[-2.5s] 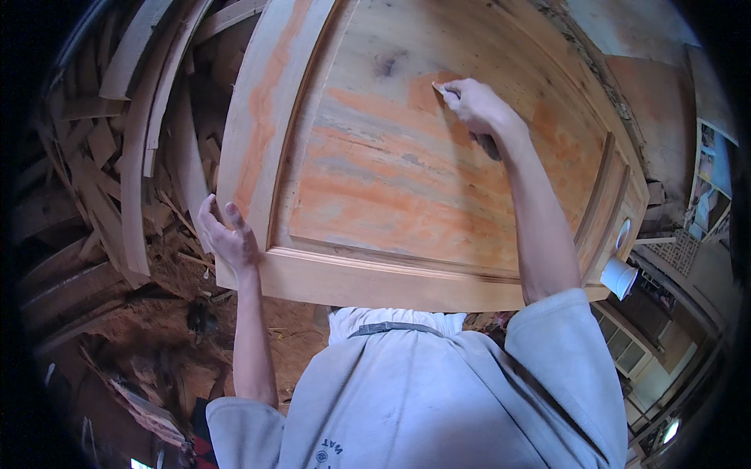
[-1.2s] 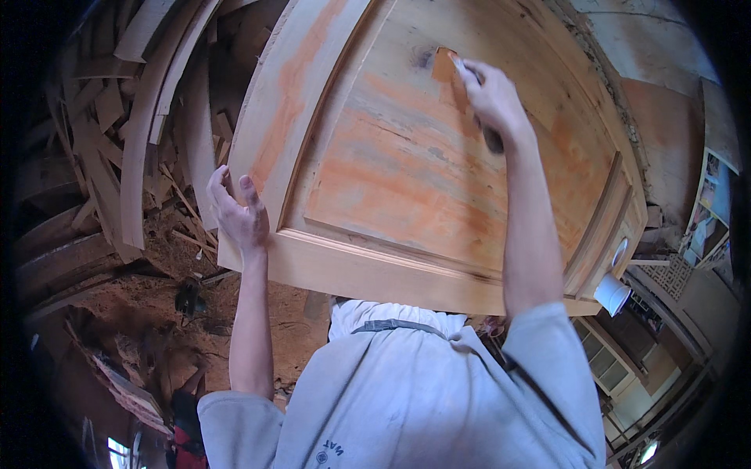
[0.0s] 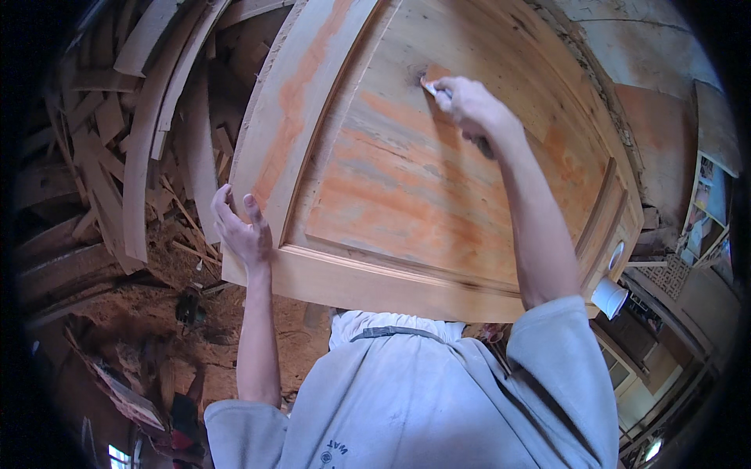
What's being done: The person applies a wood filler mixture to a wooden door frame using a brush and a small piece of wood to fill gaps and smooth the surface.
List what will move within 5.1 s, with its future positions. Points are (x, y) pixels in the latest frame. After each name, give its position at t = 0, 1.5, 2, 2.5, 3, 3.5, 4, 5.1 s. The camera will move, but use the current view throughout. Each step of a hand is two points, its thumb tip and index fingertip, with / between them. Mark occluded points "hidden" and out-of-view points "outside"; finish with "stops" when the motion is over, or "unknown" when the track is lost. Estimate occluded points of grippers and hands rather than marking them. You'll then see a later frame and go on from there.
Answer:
putty knife with a gray handle: (455, 113) (477, 138) (478, 104) (438, 135) (423, 107) (422, 116) (441, 88) (439, 114)
right hand: (443, 95)/(436, 91) (471, 126)/(455, 121) (464, 88)/(456, 84) (429, 119)/(434, 98) (414, 89)/(421, 73) (410, 104)/(414, 91) (430, 66)/(425, 63) (417, 95)/(415, 90)

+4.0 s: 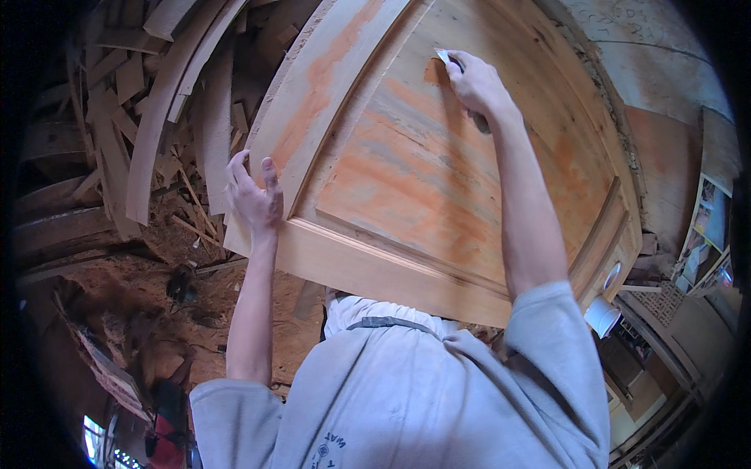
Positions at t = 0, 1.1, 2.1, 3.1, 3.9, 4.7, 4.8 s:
putty knife with a gray handle: (462, 87) (458, 110) (438, 105) (463, 67) (456, 59) (483, 180) (479, 190)
right hand: (455, 65)/(449, 63) (440, 90)/(437, 86) (428, 91)/(433, 80) (439, 53)/(441, 52) (428, 44)/(431, 43) (501, 158)/(466, 148) (500, 169)/(463, 159)

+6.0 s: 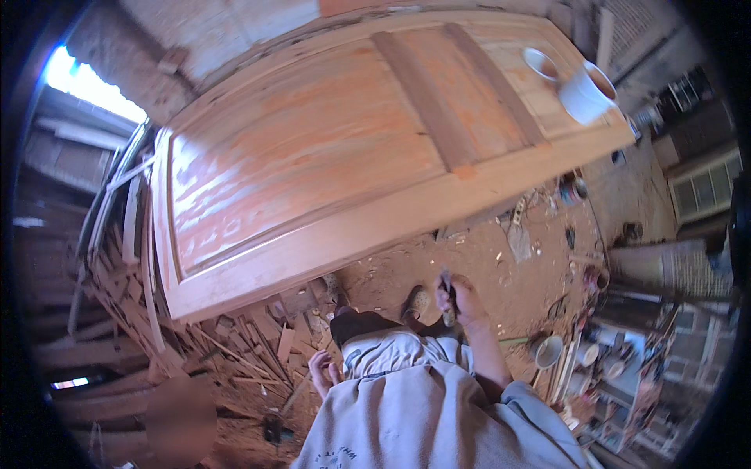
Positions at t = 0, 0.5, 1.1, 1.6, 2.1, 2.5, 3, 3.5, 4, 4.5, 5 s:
putty knife with a gray handle: (447, 295) (507, 275) (560, 218) (555, 188) (553, 202) (555, 210) (601, 178) (579, 172) (606, 139) (612, 92) (590, 84)
left hand: (330, 360)/(322, 351) (355, 319)/(350, 311) (413, 249)/(400, 237) (488, 230)/(464, 201) (484, 242)/(458, 206) (485, 243)/(459, 207) (489, 224)/(469, 197) unknown
right hand: (448, 275)/(437, 285) (516, 263)/(509, 267) (566, 205)/(557, 216) (558, 181)/(552, 190) (549, 193)/(548, 199) (557, 206)/(555, 211) (602, 177)/(600, 180) (577, 171)/(579, 171) (608, 137)/(606, 140) (621, 103)/(613, 90) (589, 83)/(585, 81)

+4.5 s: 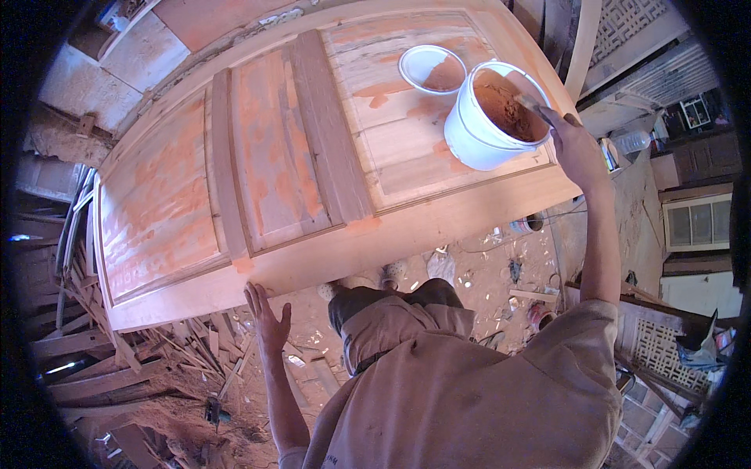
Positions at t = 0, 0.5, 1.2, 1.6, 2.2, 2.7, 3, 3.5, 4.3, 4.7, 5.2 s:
putty knife with a gray handle: (542, 115) (509, 96) (506, 87) (511, 90) (521, 103) (521, 96) (501, 97) (537, 118) (547, 108) (547, 135) (532, 147)
right hand: (560, 136)/(546, 111) (507, 94)/(501, 91) (507, 95)/(510, 93) (516, 95)/(516, 94) (533, 110)/(530, 113) (521, 99)/(518, 99) (504, 100)/(507, 99) (546, 117)/(542, 127) (549, 121)/(550, 118) (554, 126)/(541, 114) (536, 147)/(524, 144)

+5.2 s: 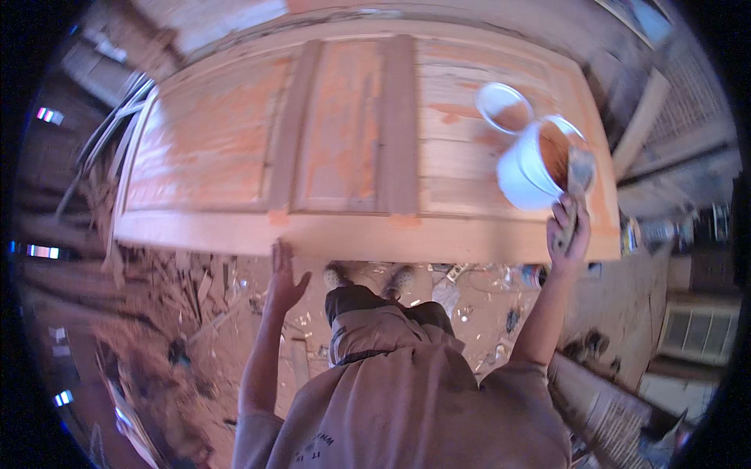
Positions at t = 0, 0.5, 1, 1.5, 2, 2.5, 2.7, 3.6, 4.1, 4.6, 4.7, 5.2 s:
putty knife with a gray handle: (573, 199) (403, 255) (225, 277) (176, 260) (158, 203) (154, 199) (146, 197) (147, 167) (141, 169) (144, 165) (147, 164) (145, 171)
left hand: (306, 277)/(282, 247) (308, 353)/(308, 349) (233, 358)/(237, 358) (243, 363)/(245, 359) (149, 285)/(148, 282) (115, 194)/(113, 191) (121, 182)/(117, 180) (128, 179)/(128, 181) stops
right hand: (575, 200)/(566, 195) (418, 254)/(397, 247) (234, 262)/(217, 275) (175, 250)/(173, 251) (161, 187)/(156, 194) (159, 182)/(155, 188) (151, 179)/(147, 187) (154, 151)/(148, 160) (140, 170)/(144, 159) (141, 167)/(145, 165) stops

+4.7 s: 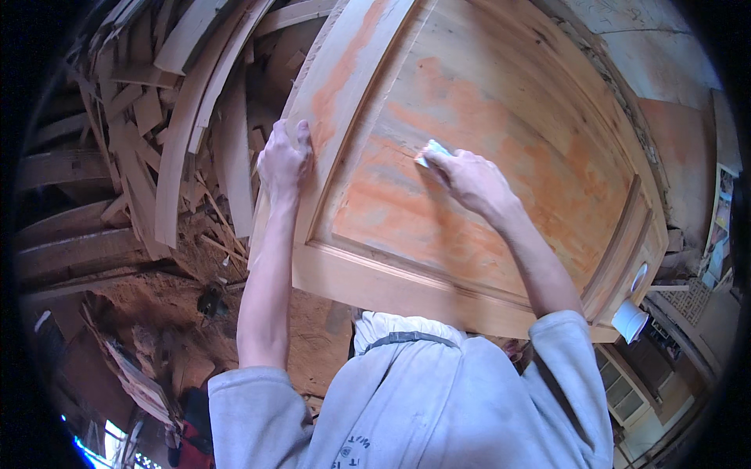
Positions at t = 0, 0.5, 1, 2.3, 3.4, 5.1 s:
putty knife with a gray handle: (446, 169) (422, 171) (428, 163) (453, 133) (500, 143) (543, 175)
left hand: (303, 124)/(284, 125) (304, 122)/(286, 124) (305, 123)/(286, 125) (302, 128)/(285, 132) (302, 127)/(285, 130) (286, 128)/(276, 139)
right hand: (441, 172)/(435, 160) (418, 171)/(420, 151) (424, 165)/(418, 153) (449, 109)/(457, 95) (485, 123)/(486, 111) (545, 163)/(550, 152)

